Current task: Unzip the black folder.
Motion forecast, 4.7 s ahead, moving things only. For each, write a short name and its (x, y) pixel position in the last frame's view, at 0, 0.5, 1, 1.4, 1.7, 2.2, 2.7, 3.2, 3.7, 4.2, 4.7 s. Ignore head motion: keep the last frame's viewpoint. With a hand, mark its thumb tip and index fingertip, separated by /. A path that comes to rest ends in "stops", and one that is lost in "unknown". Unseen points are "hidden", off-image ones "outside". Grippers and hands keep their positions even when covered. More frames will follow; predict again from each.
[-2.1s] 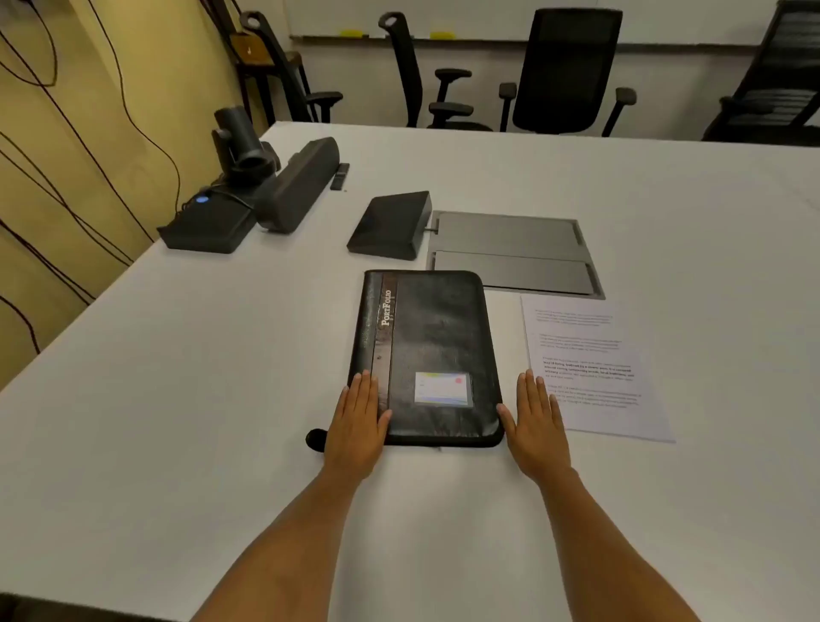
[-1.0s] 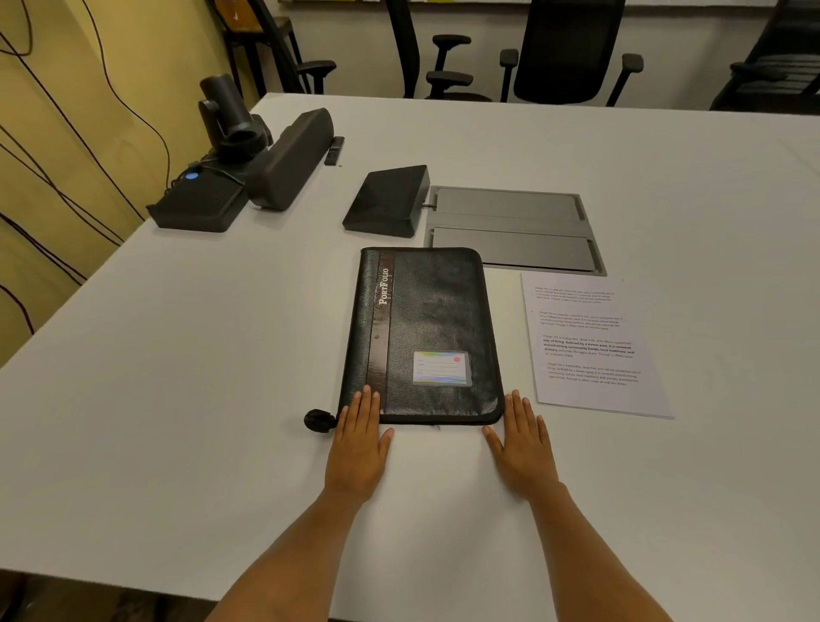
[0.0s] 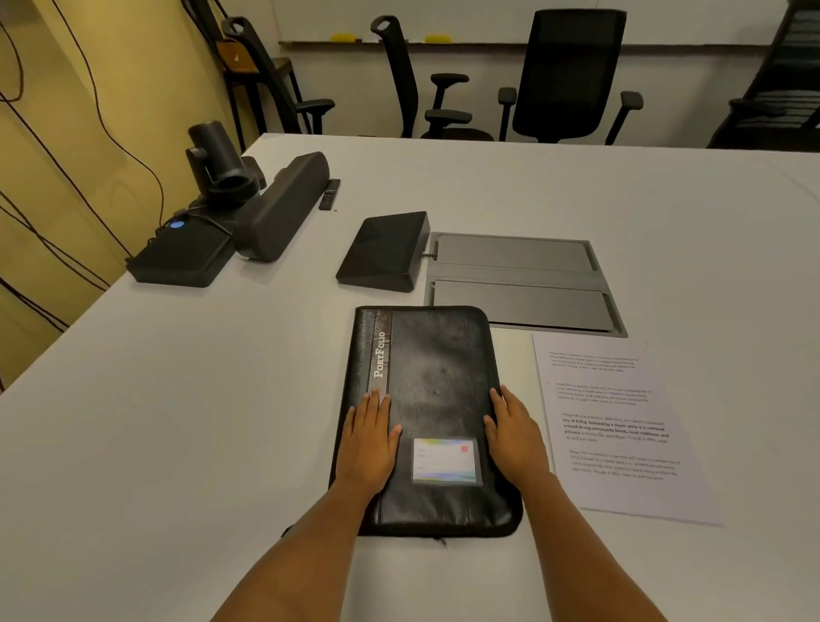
left hand: (400, 421)/(384, 389) (389, 337)/(374, 318) (389, 319)/(374, 301) (388, 328)/(375, 312) (380, 329)/(369, 317) (382, 330)/(371, 317) (381, 332)/(375, 320) (393, 331)/(390, 324) (393, 331)/(390, 324) (508, 366)/(479, 333) (509, 365)/(487, 333)
right hand: (486, 414)/(495, 386) (459, 341)/(467, 319) (457, 321)/(462, 306) (460, 325)/(460, 325) (401, 319)/(395, 317) (375, 320)/(370, 321) (411, 317)/(406, 320) (409, 321)/(404, 324) (472, 329)/(464, 330) (477, 328)/(468, 329) (501, 335)/(494, 336)

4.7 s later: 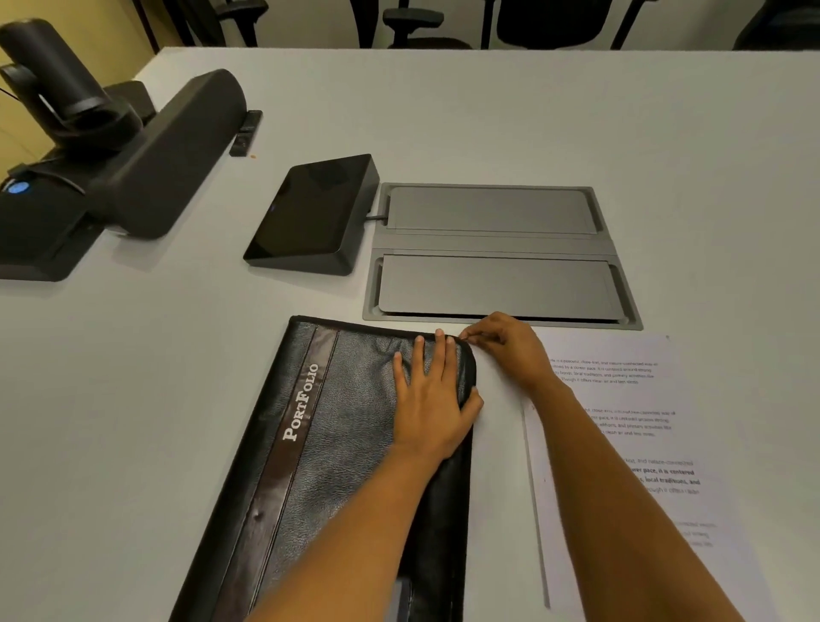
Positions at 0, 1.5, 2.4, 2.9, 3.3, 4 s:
black zippered portfolio folder: (348, 468) (343, 490) (340, 512) (339, 513) (336, 521) (336, 540)
left hand: (477, 389)/(449, 336) (472, 446)/(436, 396) (464, 506)/(437, 448) (451, 535)/(432, 479) (470, 561)/(440, 470) outside/(437, 568)
right hand: (470, 335)/(461, 336) (480, 372)/(476, 375) (481, 431)/(475, 428) (485, 486)/(476, 484) (487, 529)/(477, 520) (492, 575)/(482, 572)

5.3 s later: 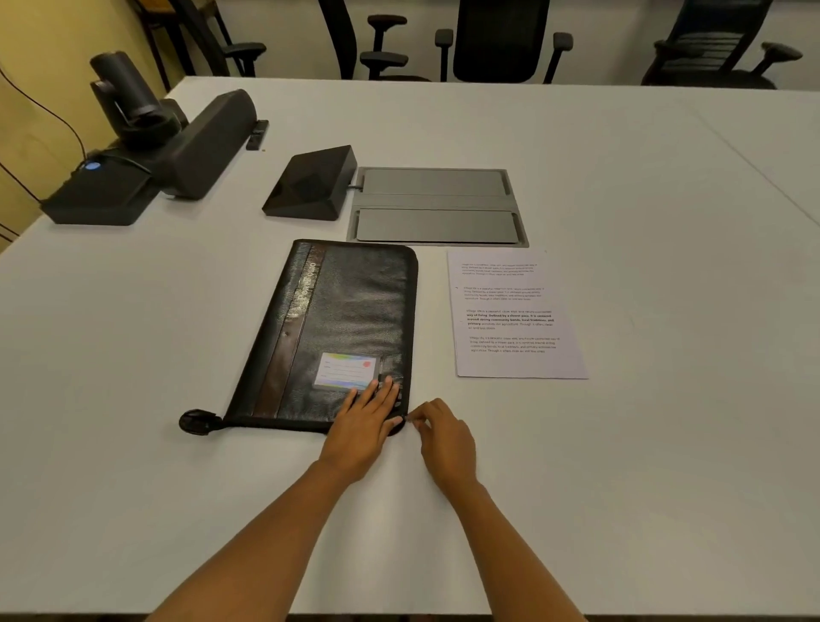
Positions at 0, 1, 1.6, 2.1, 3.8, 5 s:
left hand: (394, 406)/(394, 404) (398, 428)/(402, 448) (377, 431)/(370, 440) (355, 432)/(348, 443) (368, 378)/(371, 352) (292, 412)/(290, 408)
right hand: (421, 418)/(410, 420) (416, 414)/(409, 426) (408, 410)/(412, 416) (415, 404)/(418, 413) (316, 440)/(318, 440) (310, 395)/(322, 380)

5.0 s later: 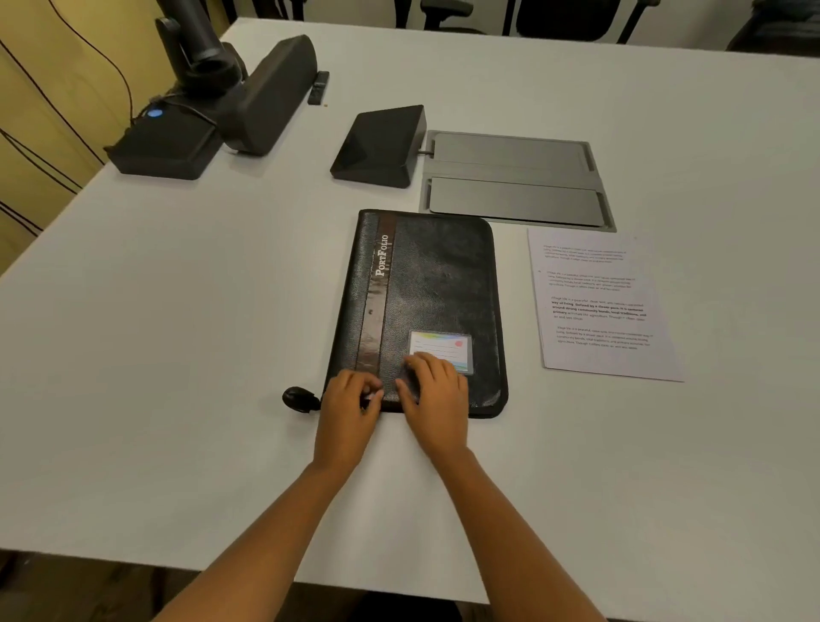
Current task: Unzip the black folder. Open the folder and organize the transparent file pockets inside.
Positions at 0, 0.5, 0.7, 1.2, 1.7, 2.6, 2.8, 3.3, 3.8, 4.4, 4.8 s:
black zippered portfolio folder: (419, 312) (420, 312) (420, 312) (420, 313) (425, 311) (423, 308) (425, 303) (403, 310) (360, 306) (341, 302) (334, 307)
left hand: (379, 392)/(378, 388) (354, 417)/(359, 412) (350, 412)/(351, 417) (288, 424)/(294, 430) (343, 374)/(341, 361) (399, 329)/(377, 304) (426, 292)/(398, 279) (395, 197)/(377, 172) (284, 191)/(277, 125) (261, 216)/(232, 184) (244, 236)/(238, 236)
right hand: (399, 377)/(409, 361) (406, 379)/(415, 342) (407, 382)/(415, 342) (414, 386)/(417, 342) (471, 358)/(492, 332) (499, 308)/(490, 333) (497, 266)/(477, 286) (397, 225)/(389, 214) (390, 252)/(387, 243) (463, 312)/(473, 302) (471, 307)/(479, 297)

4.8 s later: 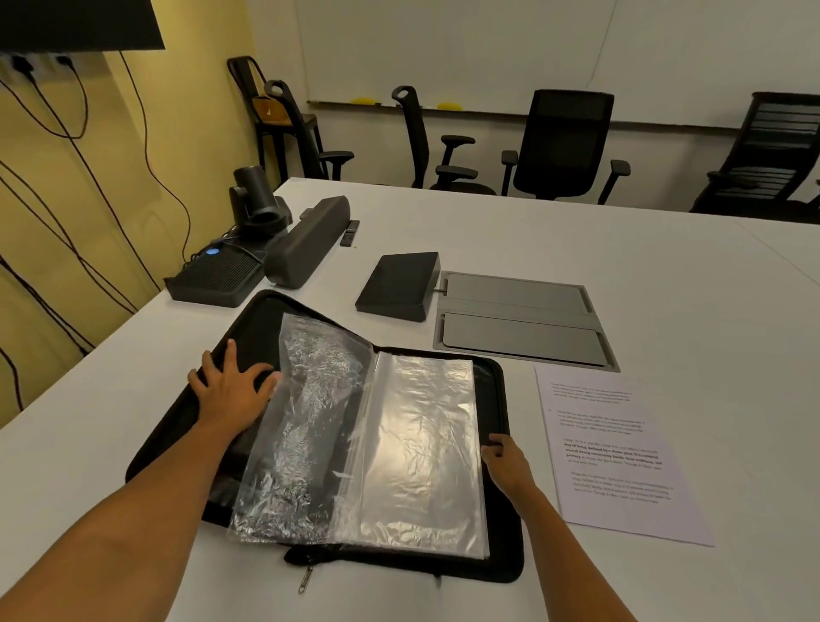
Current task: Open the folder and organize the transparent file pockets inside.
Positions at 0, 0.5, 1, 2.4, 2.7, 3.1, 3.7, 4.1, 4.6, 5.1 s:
black zippered portfolio folder: (348, 442) (346, 446) (346, 444) (350, 439) (355, 411) (402, 391) (408, 406) (406, 397) (404, 396) (407, 407)
left hand: (275, 374)/(268, 370) (293, 356)/(287, 359) (455, 382)/(442, 389) (236, 365)/(204, 381) (307, 288)/(287, 285) (411, 289)/(403, 282) (346, 322)/(313, 301) (336, 356)/(303, 352) (326, 372)/(299, 377) (324, 388)/(304, 379)
right hand: (484, 449)/(491, 436) (484, 442)/(489, 432) (474, 398)/(459, 404) (481, 430)/(513, 422) (482, 418)/(517, 404) (492, 356)/(531, 341) (529, 343)/(531, 340) (521, 329)/(522, 328) (480, 347)/(485, 336) (496, 400)/(513, 383)

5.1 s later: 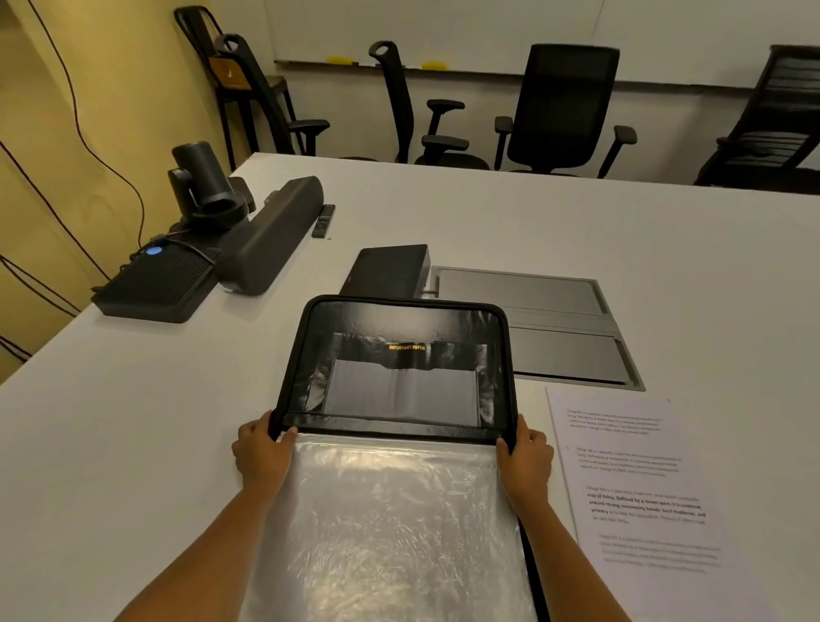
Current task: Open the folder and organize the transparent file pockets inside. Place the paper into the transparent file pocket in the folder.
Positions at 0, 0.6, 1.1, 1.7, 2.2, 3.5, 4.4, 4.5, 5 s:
black zippered portfolio folder: (395, 449) (398, 467) (393, 486) stops
printed white paper sheet: (643, 498) (643, 498) (643, 498) (643, 498) (643, 498) (650, 502) (713, 541) (697, 539) (674, 571)
left hand: (291, 431)/(267, 418) (303, 494)/(283, 459) (315, 572)/(303, 521) (396, 568)/(384, 532) (543, 527)/(524, 498) (584, 524)/(558, 487) (668, 508)/(666, 488) (660, 508)/(663, 489) (652, 518)/(638, 500)
right hand: (502, 437)/(523, 414) (498, 504)/(521, 469) (516, 599)/(534, 546) (579, 601)/(582, 545) (709, 546)/(707, 506) (714, 518)/(715, 494) outside/(773, 455) outside/(814, 441) (803, 567)/(729, 506)

